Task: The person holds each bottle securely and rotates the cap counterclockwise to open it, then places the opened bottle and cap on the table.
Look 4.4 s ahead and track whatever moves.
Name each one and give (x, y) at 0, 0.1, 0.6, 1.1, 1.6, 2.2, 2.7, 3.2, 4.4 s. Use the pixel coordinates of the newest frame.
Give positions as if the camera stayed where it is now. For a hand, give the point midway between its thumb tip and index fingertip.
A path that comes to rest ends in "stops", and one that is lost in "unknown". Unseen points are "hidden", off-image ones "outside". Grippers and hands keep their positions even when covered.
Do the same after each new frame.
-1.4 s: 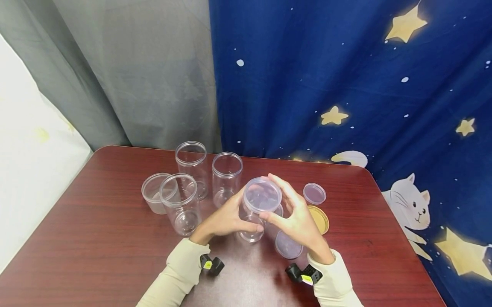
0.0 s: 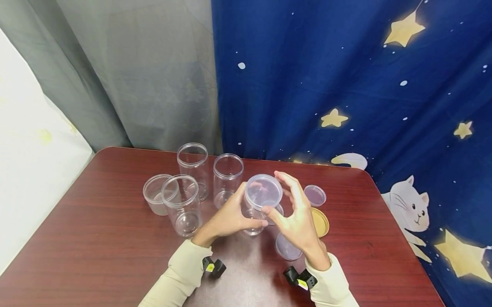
tall clear plastic jar: (258, 211) (257, 211) (257, 212) (256, 213) (256, 217) (255, 221) (256, 213) stops
clear plastic screw lid: (264, 190) (264, 190) (263, 191) (262, 192) (263, 196) (261, 201) (263, 193) (264, 189) (264, 194)

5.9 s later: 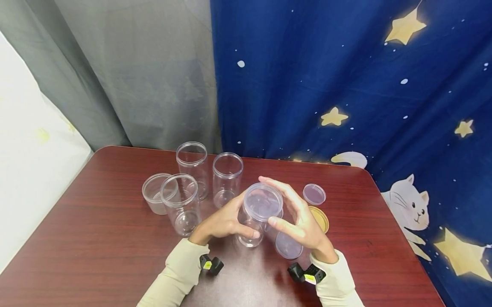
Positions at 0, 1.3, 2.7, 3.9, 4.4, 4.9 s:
tall clear plastic jar: (255, 221) (257, 214) (253, 219) (240, 210) (196, 231) (125, 224)
clear plastic screw lid: (263, 201) (269, 197) (279, 197) (292, 182) stops
left hand: (259, 212) (263, 211) (261, 215) (242, 210) (197, 228) (124, 223)
right hand: (263, 200) (259, 201) (272, 197) (289, 180) (294, 178) (292, 185)

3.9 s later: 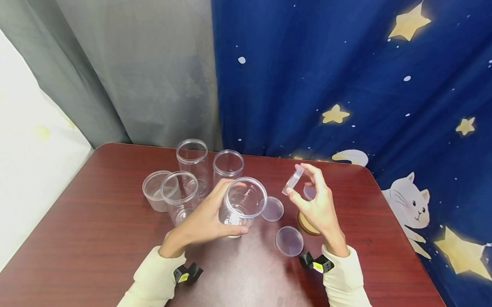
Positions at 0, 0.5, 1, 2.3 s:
tall clear plastic jar: (241, 208) (196, 229) (125, 222) (142, 209)
clear plastic screw lid: (293, 180) (296, 178) (295, 181) (288, 190)
left hand: (242, 208) (198, 226) (124, 221) (137, 206)
right hand: (290, 178) (295, 177) (292, 183) (289, 191)

